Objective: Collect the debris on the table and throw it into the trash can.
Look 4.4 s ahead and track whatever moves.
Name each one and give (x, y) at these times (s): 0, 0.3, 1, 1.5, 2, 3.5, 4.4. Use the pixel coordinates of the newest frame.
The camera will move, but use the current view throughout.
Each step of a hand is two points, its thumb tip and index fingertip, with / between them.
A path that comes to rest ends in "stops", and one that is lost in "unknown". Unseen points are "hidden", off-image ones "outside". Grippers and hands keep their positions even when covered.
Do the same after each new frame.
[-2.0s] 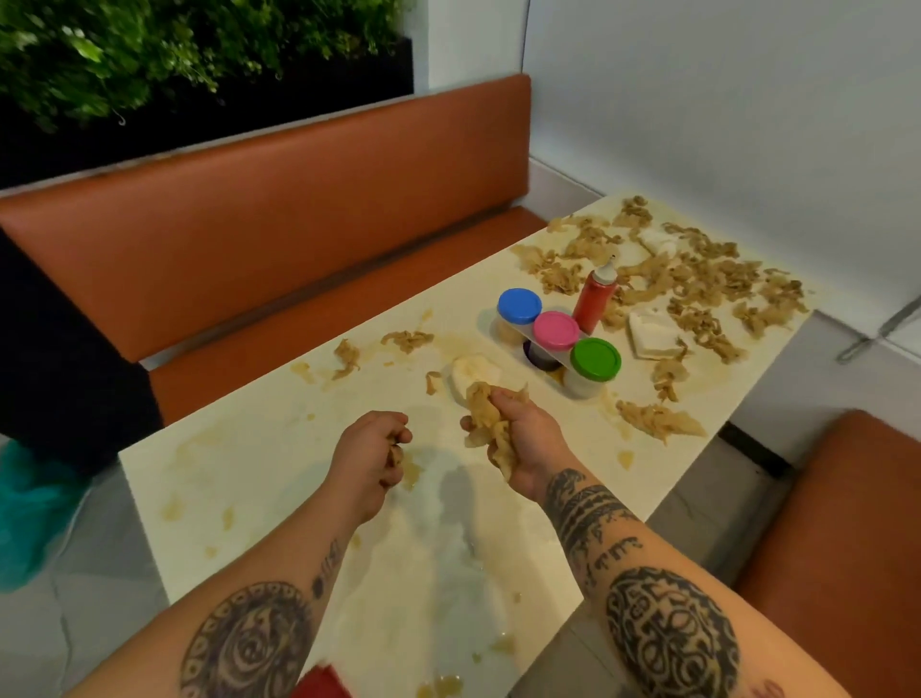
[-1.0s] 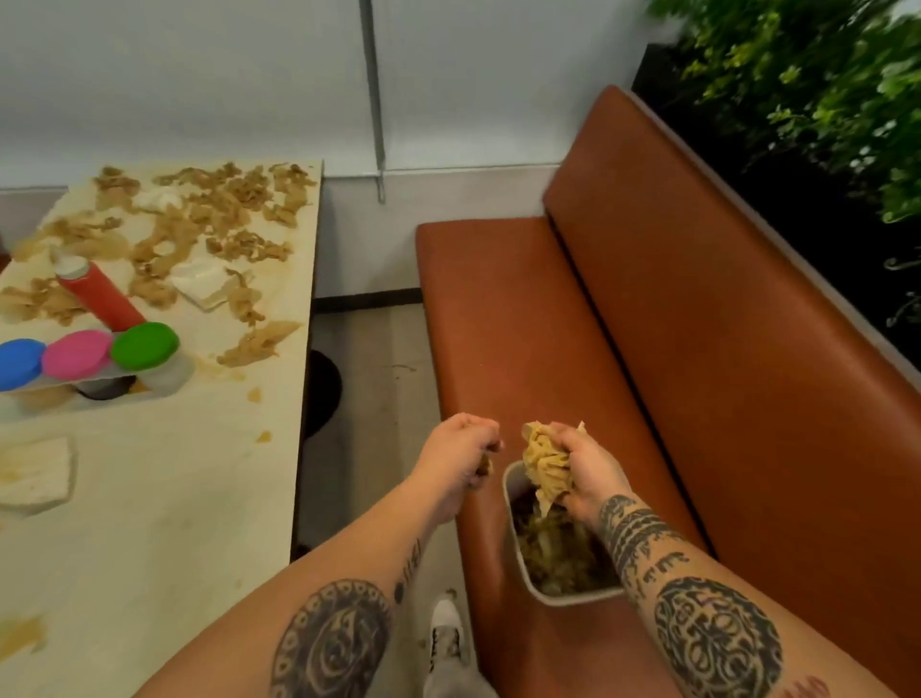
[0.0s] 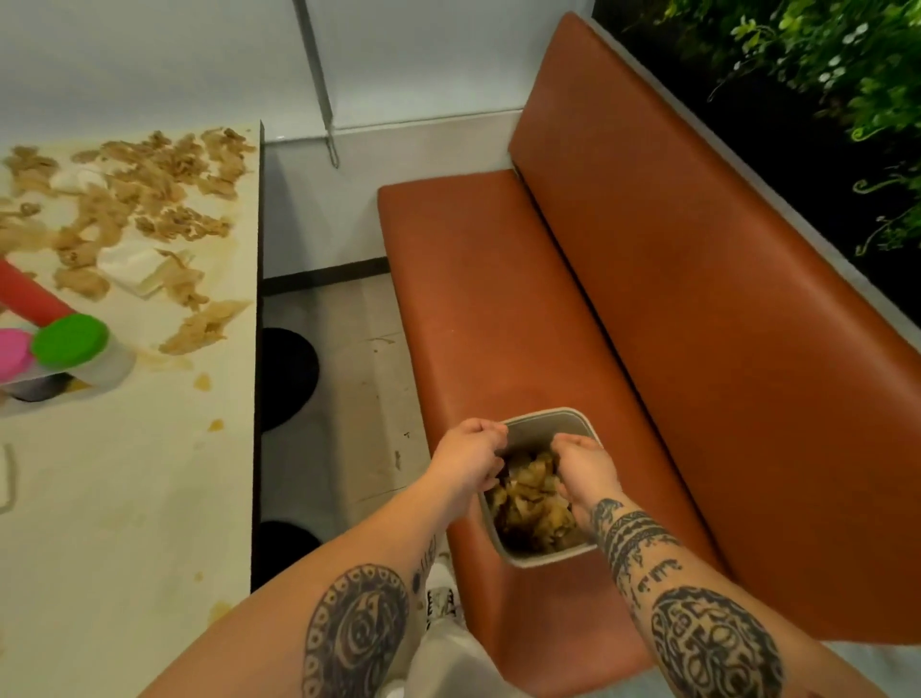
left hand: (500, 434)/(508, 432) (415, 425)/(429, 427) outside outside outside outside outside
right hand: (552, 442)/(551, 438) (468, 435)/(461, 432) outside outside outside outside outside

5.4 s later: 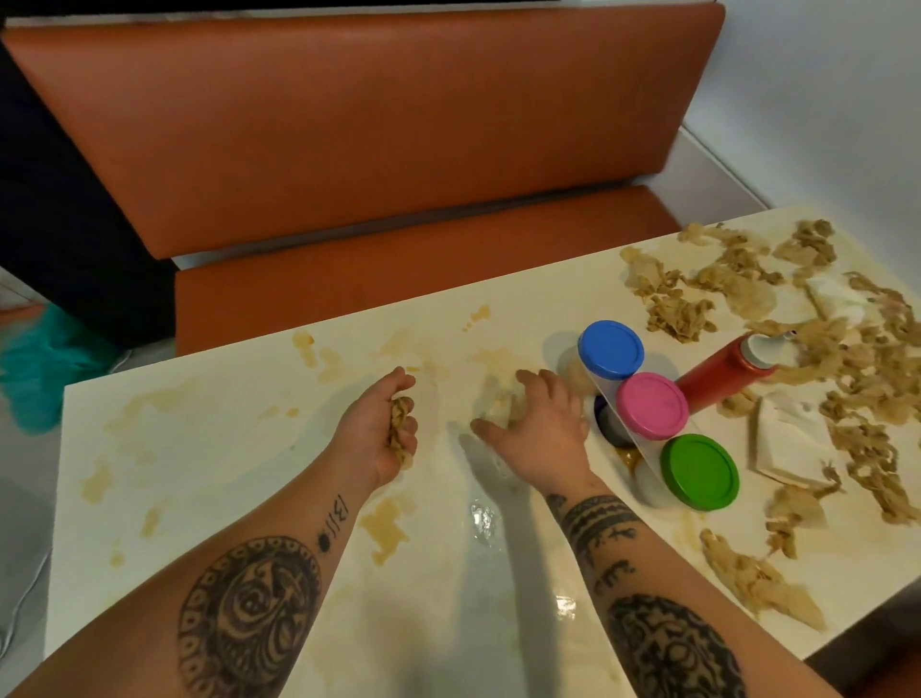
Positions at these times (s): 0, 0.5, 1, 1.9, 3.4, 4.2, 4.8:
stained folded white napkin: (518, 404) (578, 403) (605, 499) outside outside stops
small brown paper scrap: (400, 436) (373, 449) (347, 555) outside hidden hidden hidden
twisted brown paper scrap: (401, 412) (377, 421) (369, 508) outside hidden hidden hidden
left hand: (406, 373)/(415, 385) (391, 390)/(392, 394) (390, 485)/(389, 490) outside outside outside outside
right hand: (478, 420)/(520, 373) (537, 437)/(589, 392) (553, 584)/(621, 534) outside outside outside outside

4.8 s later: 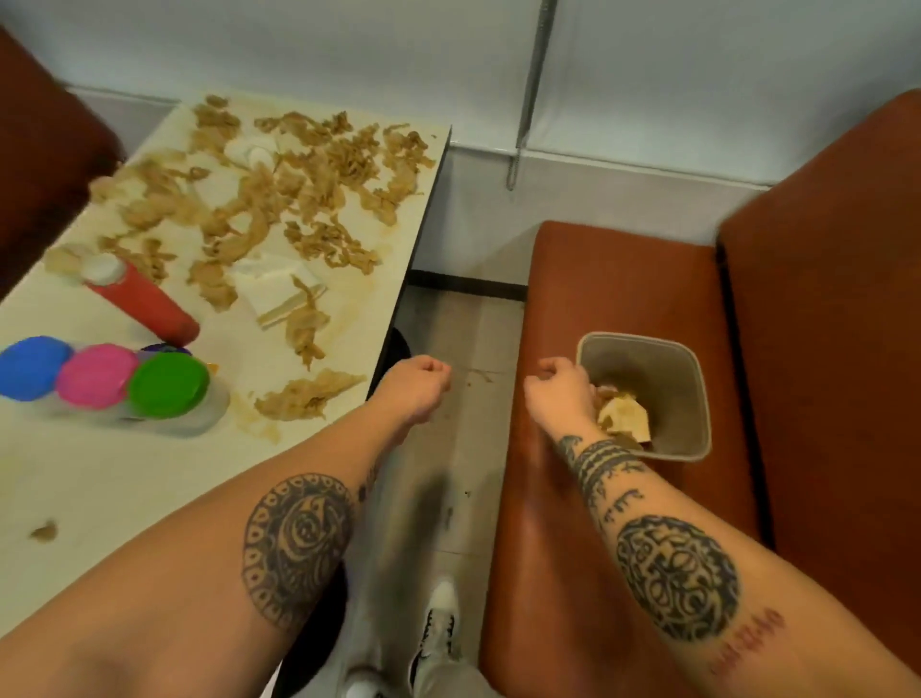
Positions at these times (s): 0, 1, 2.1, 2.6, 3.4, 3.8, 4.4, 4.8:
tiny curled brown paper scrap: (45, 531) (45, 531) (148, 516) hidden hidden hidden hidden hidden
long flat brown paper piece: (307, 394) (307, 394) (307, 394) (288, 402) (285, 406) (285, 406) (285, 406) (269, 407)
ragged brown paper strip: (305, 325) (305, 325) (305, 325) (305, 325) (289, 315) (268, 315) (190, 330) (267, 304)
left hand: (446, 382)/(457, 381) outside (95, 488)/(122, 491) (235, 402)/(248, 404) (240, 295)/(269, 307) (229, 299)/(241, 300) (135, 310)/(154, 312) (84, 330)/(121, 336)
right hand: (534, 379)/(539, 366) (43, 565)/(43, 547) (159, 501)/(144, 469) (312, 391)/(306, 372) (298, 282)/(302, 299) (258, 279)/(259, 285) (243, 332)/(234, 330) (281, 406)/(282, 411)

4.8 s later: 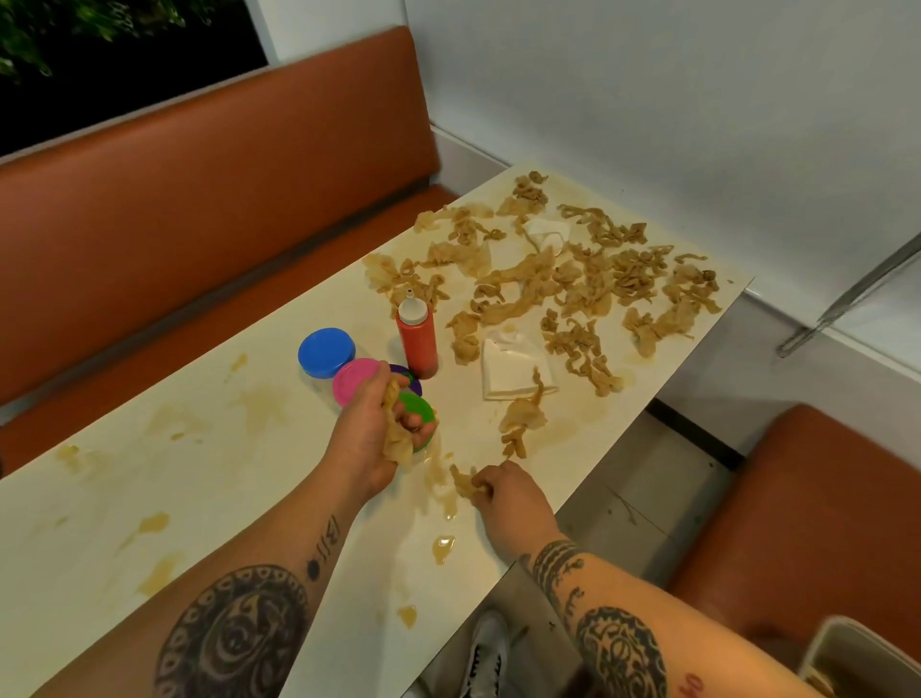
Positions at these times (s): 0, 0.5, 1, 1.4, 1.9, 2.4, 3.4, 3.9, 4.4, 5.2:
long flat brown paper piece: (466, 484) (499, 426) (554, 443) (575, 445) hidden hidden (760, 558) outside outside hidden
ragged brown paper strip: (521, 420) (521, 420) (521, 420) (527, 416) (522, 415) (545, 407) (579, 501) (858, 687) outside hidden
left hand: (394, 368)/(412, 383) (490, 401)/(493, 418) (480, 400)/(484, 428) (514, 406)/(502, 402) (489, 400)/(494, 413) (498, 415)/(490, 422) (586, 469)/(593, 477) (916, 645)/(909, 667) outside (593, 443)/(598, 453)
right hand: (477, 490)/(474, 493) (500, 427)/(491, 430) (562, 425)/(550, 435) (571, 402)/(569, 408) (531, 388)/(542, 398) (565, 375)/(563, 394) (806, 510)/(759, 512) outside outside (672, 478)/(670, 476)

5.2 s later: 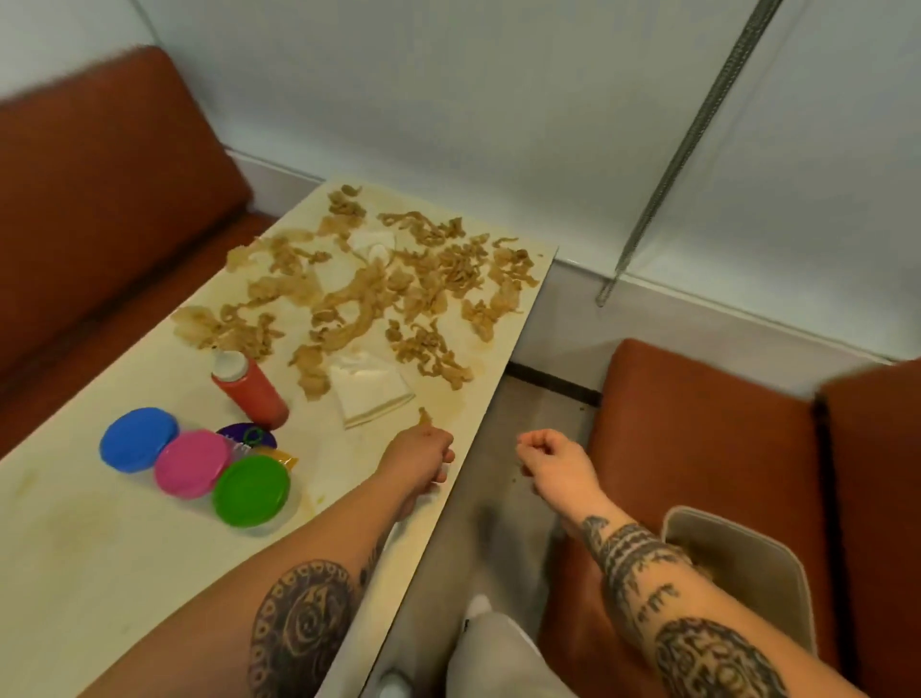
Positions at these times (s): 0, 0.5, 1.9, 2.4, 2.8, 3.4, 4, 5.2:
tangle of brown paper shreds: (427, 351) (427, 351) (420, 341) (419, 336) (420, 340) (417, 328) (416, 333) (381, 341)
left hand: (445, 441)/(453, 448) (363, 425)/(371, 428) (401, 351)/(406, 355) (421, 364)/(423, 356) (410, 345)/(414, 357) (371, 358)/(378, 354) (393, 329)/(399, 339) (369, 329)/(371, 327)
right hand: (519, 447)/(516, 446) (407, 426)/(404, 411) (445, 351)/(451, 346) (484, 317)/(480, 300) (438, 323)/(446, 330) (442, 296)/(439, 310) (459, 270)/(454, 284) (458, 309)/(458, 314)

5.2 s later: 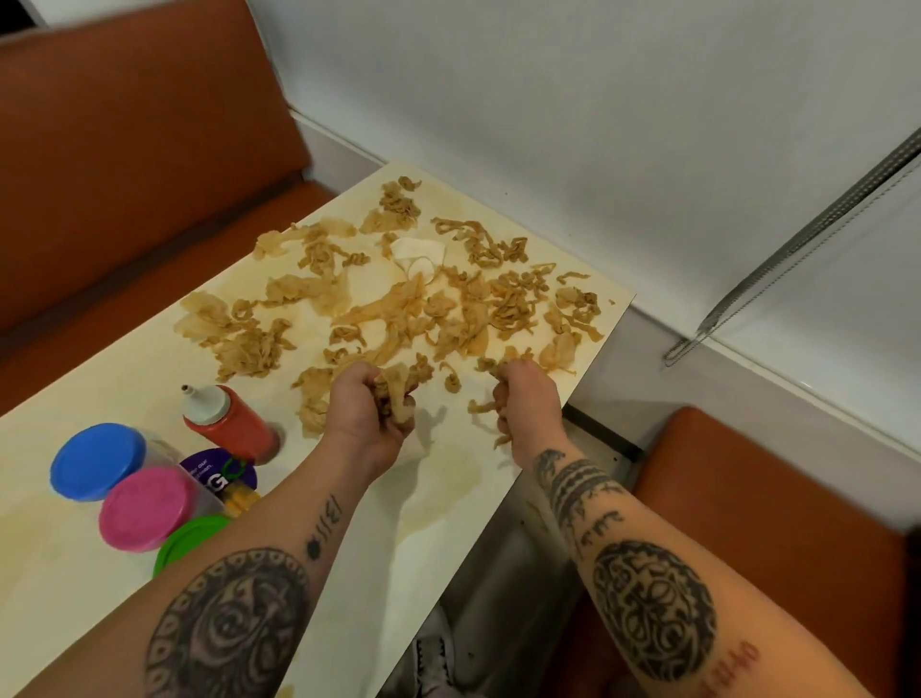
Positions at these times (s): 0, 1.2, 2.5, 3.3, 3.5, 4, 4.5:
tangle of brown paper shreds: (401, 391) outside hidden hidden hidden hidden hidden
crumpled brown paper piece: (314, 397) (314, 397) (314, 397) (314, 397) (314, 397) (314, 397) (342, 368)
left hand: (387, 385)/(389, 386) outside (622, 594)/(629, 600) (393, 378)/(403, 374) (406, 366)/(413, 363) (419, 372)/(430, 369) (312, 394)/(328, 374)
right hand: (502, 376)/(501, 384) outside (683, 625)/(673, 638) (454, 385)/(449, 371) (452, 387)/(443, 375) (480, 380)/(473, 371) (365, 351)/(364, 352)

